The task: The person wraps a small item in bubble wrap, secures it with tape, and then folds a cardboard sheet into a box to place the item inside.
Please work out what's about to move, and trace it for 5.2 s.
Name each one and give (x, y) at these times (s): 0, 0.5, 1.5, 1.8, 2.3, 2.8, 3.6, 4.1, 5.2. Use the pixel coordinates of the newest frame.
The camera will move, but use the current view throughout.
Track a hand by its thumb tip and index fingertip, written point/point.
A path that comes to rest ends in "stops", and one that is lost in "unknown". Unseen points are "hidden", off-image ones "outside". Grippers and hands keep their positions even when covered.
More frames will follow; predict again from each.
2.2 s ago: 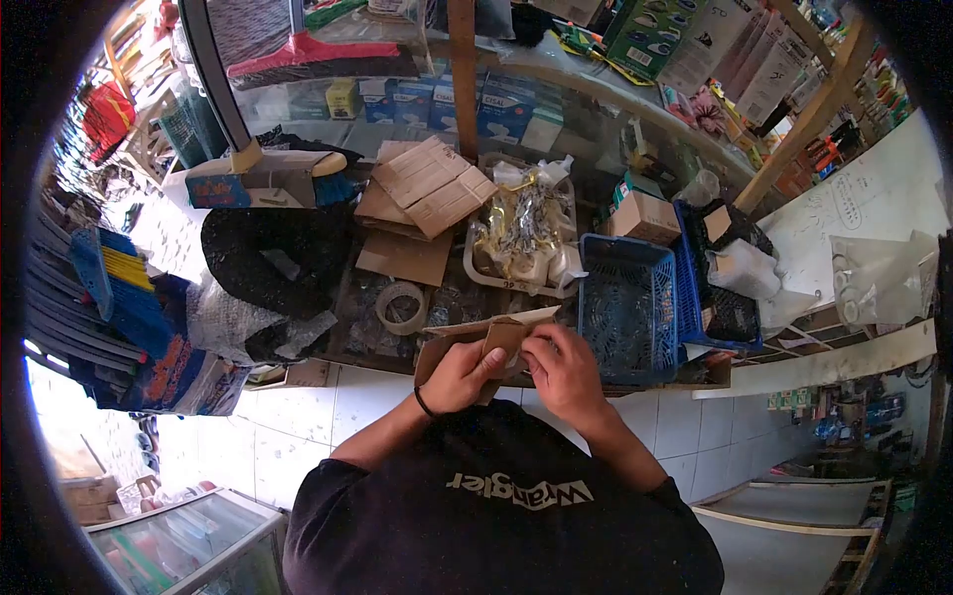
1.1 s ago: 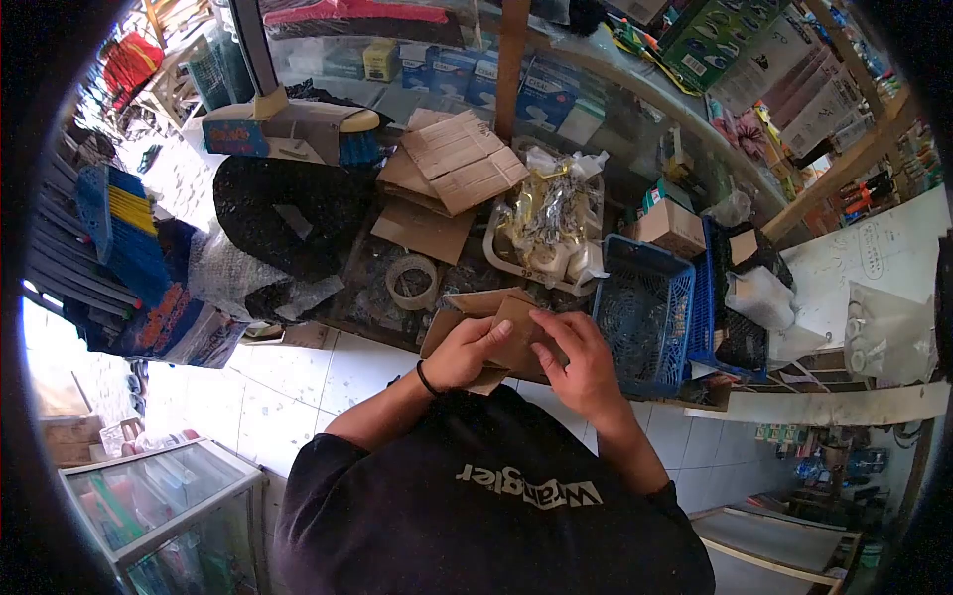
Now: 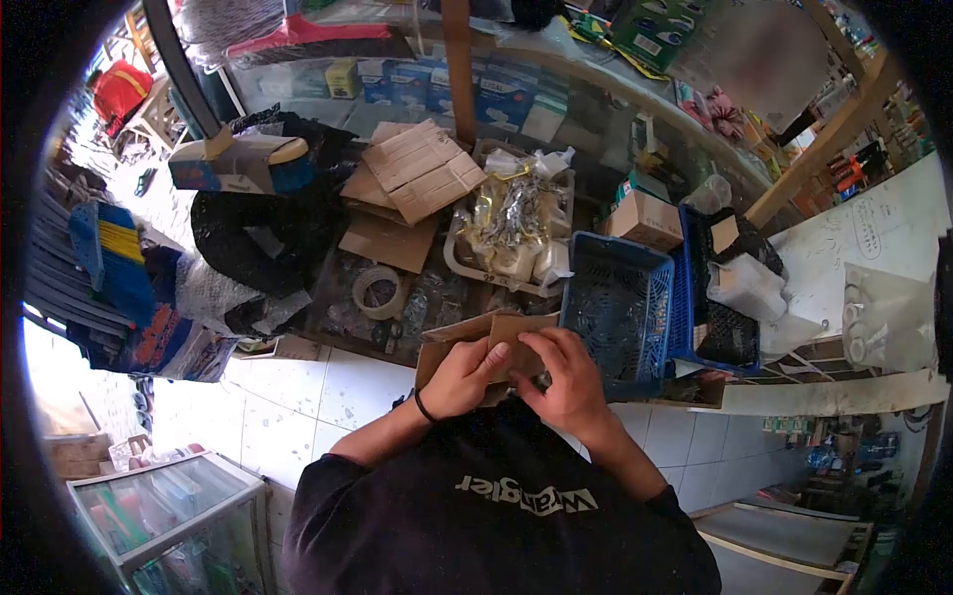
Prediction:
small brown cardboard box: (494, 341) (588, 342) (581, 333) (567, 345) (604, 372) (632, 368) (607, 369) (611, 354) (476, 343)
small scrap of clear tape: hidden hidden hidden hidden (673, 358) (690, 407) (659, 397) hidden hidden
left hand: (504, 347)/(509, 356) (576, 346)/(577, 353) (572, 342)/(571, 350) (564, 350)/(564, 356) (594, 372)/(588, 366) (629, 358)/(619, 355) (594, 366)/(585, 368) (573, 301)/(586, 305) (418, 277)/(471, 304)
right hand: (522, 373)/(528, 338) (595, 366)/(606, 338) (600, 357)/(607, 347) (600, 358)/(601, 349) (682, 373)/(675, 374) (693, 417)/(687, 413) (648, 410)/(656, 398) (662, 405)/(662, 389) (536, 353)/(528, 351)

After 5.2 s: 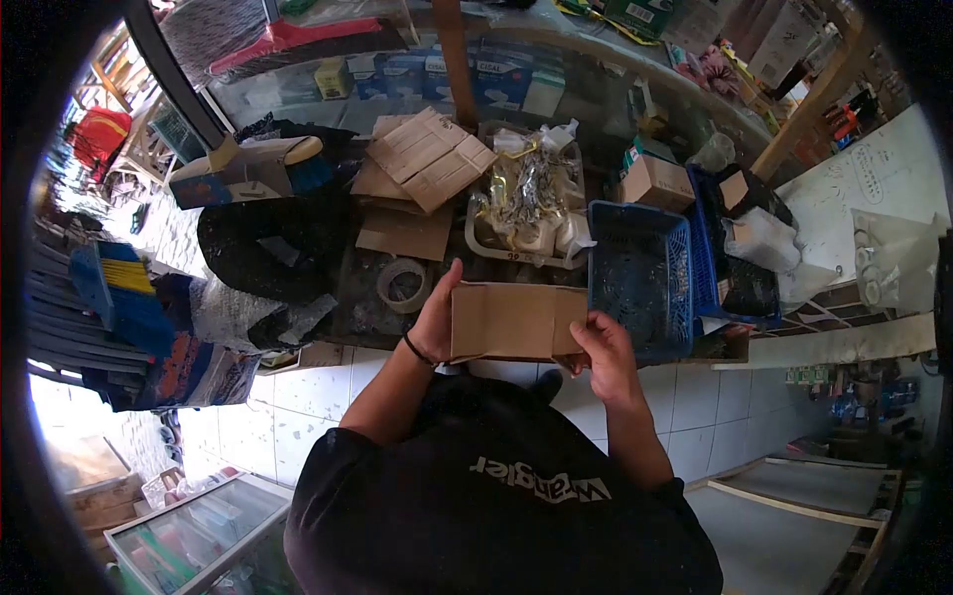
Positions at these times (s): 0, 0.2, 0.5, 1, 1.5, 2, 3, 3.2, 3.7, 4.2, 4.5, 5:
small brown cardboard box: (517, 321) (537, 328) (524, 314) (498, 299) (496, 314) (519, 334) (502, 363) (504, 364) (506, 359) (510, 348) (505, 349) (500, 361)
left hand: (450, 263)/(506, 283) (457, 273)/(514, 292) (472, 282)/(494, 287) (505, 345)/(505, 333) (515, 362)/(518, 341) (482, 366)/(482, 296) (466, 349)/(478, 314) (469, 349)/(481, 318) (471, 358)/(484, 325) (477, 344)/(484, 297) (475, 340)/(477, 299) (471, 352)/(481, 318)
right hand: (578, 323)/(568, 323) (606, 310)/(590, 303) (583, 313)/(569, 303) (519, 337)/(541, 314) (520, 332)/(557, 287) (550, 328)/(563, 279) (530, 376)/(533, 319) (533, 361)/(537, 321) (537, 369)/(544, 334) (536, 369)/(550, 320) (541, 362)/(547, 320) (537, 374)/(536, 339)

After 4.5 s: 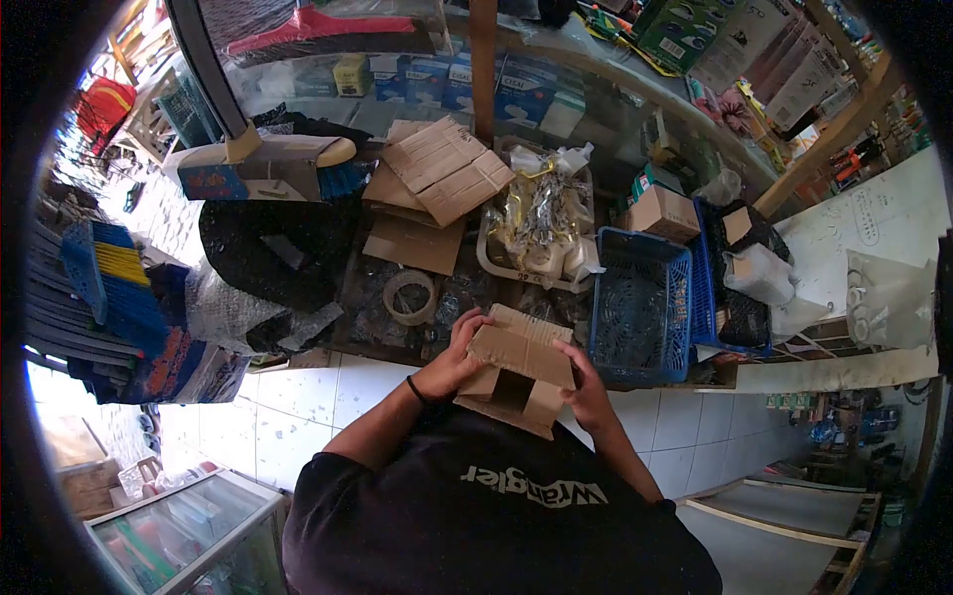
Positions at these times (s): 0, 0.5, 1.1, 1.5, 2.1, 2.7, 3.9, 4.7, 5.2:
small brown cardboard box: (515, 370) (511, 382) (515, 382) (520, 380) (521, 397) (557, 389) (509, 300) stops
left hand: (488, 361)/(490, 319) (490, 375)/(495, 339) (484, 418)/(487, 337) (487, 405)/(492, 331) (499, 391)/(494, 342) (542, 378)/(529, 347) (397, 313)/(398, 310) (370, 313)/(360, 302) (394, 305)/(372, 288)
right hand: (553, 386)/(558, 344) (549, 397)/(547, 362) (559, 443)/(553, 356) (553, 419)/(555, 356) (553, 419)/(560, 364) (587, 399)/(590, 356) (545, 321)/(564, 296) (403, 328)/(400, 311) (413, 323)/(418, 310)

